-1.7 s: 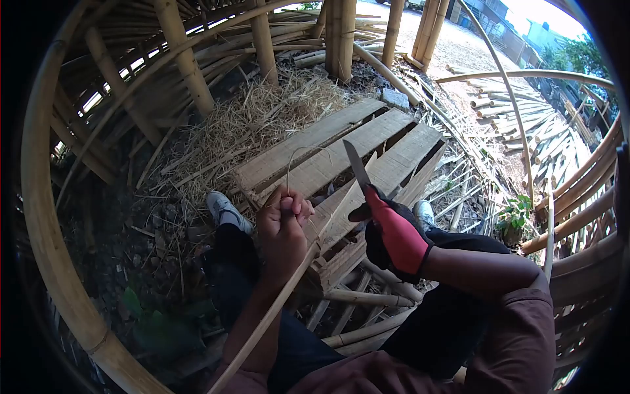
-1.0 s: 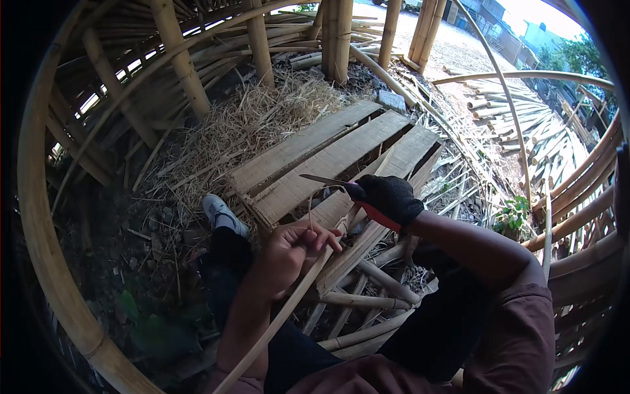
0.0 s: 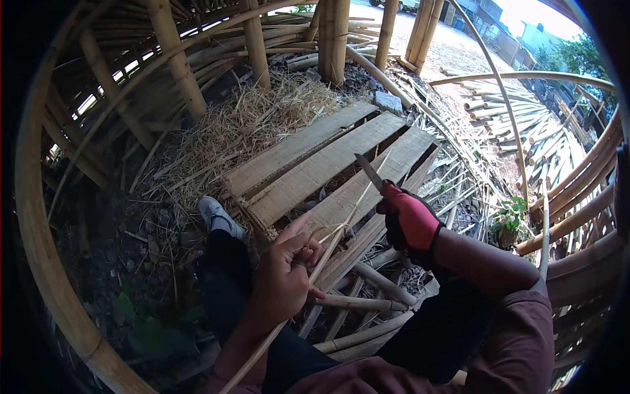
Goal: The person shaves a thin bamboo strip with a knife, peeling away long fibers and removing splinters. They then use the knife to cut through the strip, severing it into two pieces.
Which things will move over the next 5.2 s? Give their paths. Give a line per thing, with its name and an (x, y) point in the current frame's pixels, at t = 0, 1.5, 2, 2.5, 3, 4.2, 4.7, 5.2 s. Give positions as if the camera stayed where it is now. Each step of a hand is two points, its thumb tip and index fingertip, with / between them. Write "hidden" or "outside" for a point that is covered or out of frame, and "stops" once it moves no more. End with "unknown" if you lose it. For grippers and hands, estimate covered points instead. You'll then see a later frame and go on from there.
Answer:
knife with pink handle: (377, 181) (341, 224) (373, 189) (374, 189) (343, 216) (331, 196) (342, 178) (350, 171)
thin curled bamboo fiber: (323, 228) (311, 215) (310, 216) (298, 207) (292, 203) (286, 209) (305, 218) (323, 211)
left hand: (304, 263)/(321, 231) (296, 256)/(308, 252) (294, 251)/(308, 234) (289, 242)/(297, 248) (278, 227)/(292, 244) (293, 248)/(295, 265) (310, 255)/(317, 266) (313, 247)/(318, 259)
right hand: (376, 195)/(373, 224) (356, 225)/(366, 251) (369, 207)/(372, 240) (369, 212)/(369, 238) (358, 223)/(361, 257) (349, 210)/(348, 204) (359, 193)/(360, 189) (362, 184)/(362, 183)

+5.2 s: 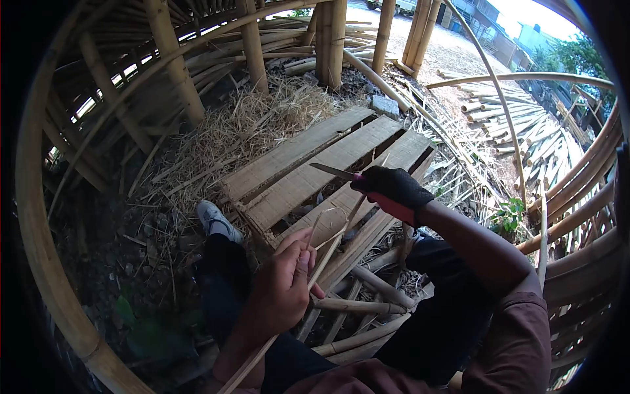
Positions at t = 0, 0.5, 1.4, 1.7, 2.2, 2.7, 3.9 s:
knife with pink handle: (345, 175) (351, 217) (332, 244) (340, 214) (345, 198) (352, 185) (345, 223)
thin curled bamboo fiber: (319, 215) (311, 215) (300, 216) (303, 209) (301, 210) (299, 213) (291, 216)
left hand: (308, 250)/(314, 262) (306, 252)/(316, 239) (301, 250)/(308, 238) (300, 252)/(306, 238) (302, 252)/(306, 231) (300, 250)/(305, 232) (293, 248)/(304, 236)
right hand: (358, 187)/(357, 187) (367, 218)/(366, 237) (355, 237)/(353, 263) (356, 239)/(359, 239) (354, 229)/(363, 231) (356, 216)/(364, 224) (348, 243)/(350, 249)

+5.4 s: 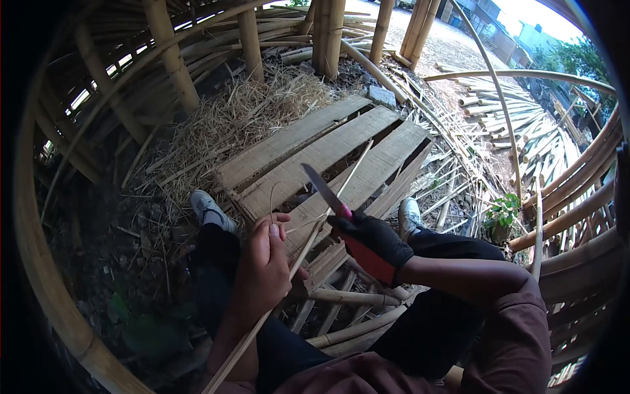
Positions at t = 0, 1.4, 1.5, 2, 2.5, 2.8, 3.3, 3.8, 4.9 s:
knife with pink handle: (330, 197) (320, 220) (321, 217) (313, 223) (301, 222) (300, 222) (300, 222) (302, 222) (335, 182)
long flat bamboo strip: (295, 268) (295, 268) (294, 268) (280, 278) (281, 274) (281, 276) (282, 274) (285, 270) (303, 259)
thin curled bamboo fiber: (273, 189) (282, 173) (258, 190) (277, 201) hidden hidden hidden hidden hidden
left hand: (280, 230)/(293, 227) (280, 224)/(285, 235) (278, 222)/(282, 232) (296, 244)/(302, 248) (251, 194)/(238, 169) (237, 172)/(224, 164) (206, 184)/(183, 162) (223, 175)/(235, 173) (317, 221)/(332, 234)
right hand: (336, 220)/(337, 225) (336, 222)/(350, 214) (336, 220)/(352, 213) (326, 241)/(318, 206) (322, 240)/(318, 208) (321, 239)/(319, 208) (321, 240)/(320, 206) (325, 238)/(321, 207) (354, 193)/(352, 186)

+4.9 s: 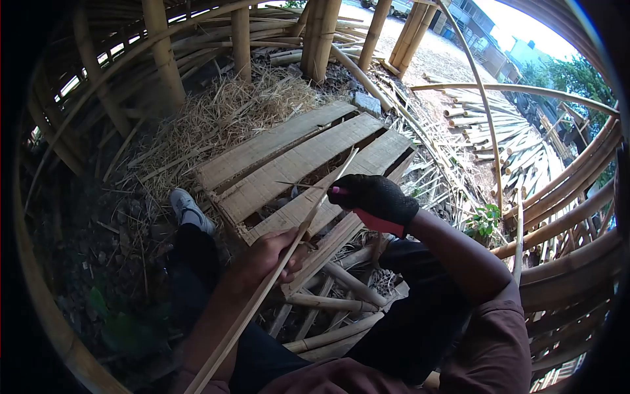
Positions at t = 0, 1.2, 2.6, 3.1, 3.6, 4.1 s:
knife with pink handle: (315, 188) (324, 217) (365, 163) (374, 145) (318, 226) (330, 221)
long flat bamboo strip: (281, 265) (295, 270) (299, 264) (293, 263) (300, 267) (304, 265)
left hand: (295, 227)/(310, 241) (297, 245)/(312, 262) (291, 247)/(308, 266) (290, 247)/(309, 262) (298, 252)/(307, 274) (299, 252)/(307, 274)
right hand: (334, 201)/(332, 193) (346, 213)/(349, 210) (370, 167)/(376, 166) (379, 151)/(384, 150) (340, 230)/(338, 222) (351, 220)/(346, 215)

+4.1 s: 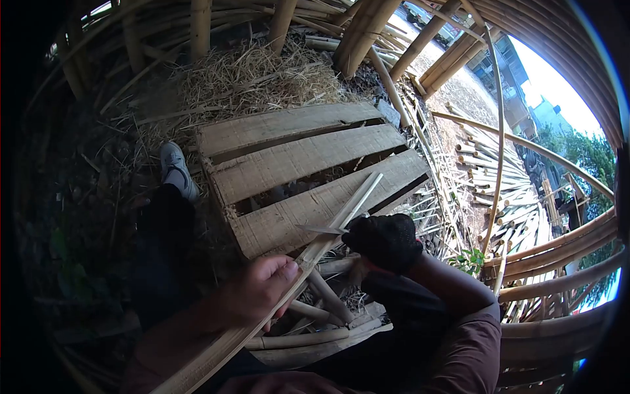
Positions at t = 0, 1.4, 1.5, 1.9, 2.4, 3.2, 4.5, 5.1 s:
knife with pink handle: (333, 230) (357, 196) (365, 194) (388, 175) (397, 177) (331, 233) (388, 166) (403, 152)
long flat bamboo strip: (299, 278) (297, 271) (297, 273) (296, 274) (292, 275) (297, 275) (283, 275) (277, 272)
left hand: (298, 263)/(299, 288) (299, 256)/(308, 277) (298, 257)/(307, 279) (299, 256)/(307, 274) (298, 255)/(307, 275) (303, 257)/(303, 281) (292, 254)/(302, 274) (287, 245)/(301, 263)
right hand: (356, 236)/(352, 229) (377, 200)/(378, 196) (384, 196)/(383, 191) (400, 187)/(393, 183) (411, 182)/(404, 178) (344, 241)/(354, 234) (397, 176)/(396, 173) (408, 163)/(412, 165)

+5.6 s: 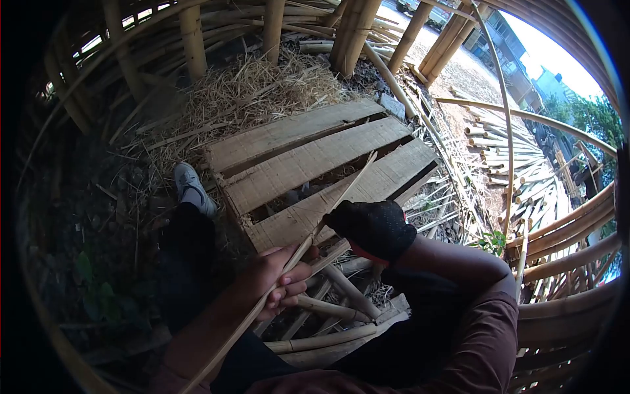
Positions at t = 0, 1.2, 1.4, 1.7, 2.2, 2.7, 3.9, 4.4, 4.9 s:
knife with pink handle: (323, 223) (389, 147) (395, 145) (373, 149) (316, 227) (336, 204) (380, 160) (405, 145) (389, 151)
left hand: (296, 244)/(315, 256) (299, 245)/(313, 257) (294, 242)/(309, 255) (296, 237)/(312, 254) (294, 240)/(312, 254) (300, 239)/(316, 257) (299, 241)/(312, 259) (299, 250)/(314, 269) (306, 228)/(318, 251)
right hand: (345, 229)/(328, 221) (399, 153)/(398, 152) (402, 147)/(404, 147) (382, 161)/(384, 154) (341, 237)/(337, 226) (360, 215)/(350, 207) (389, 166)/(392, 164) (408, 154)/(415, 156) (395, 159)/(403, 162)

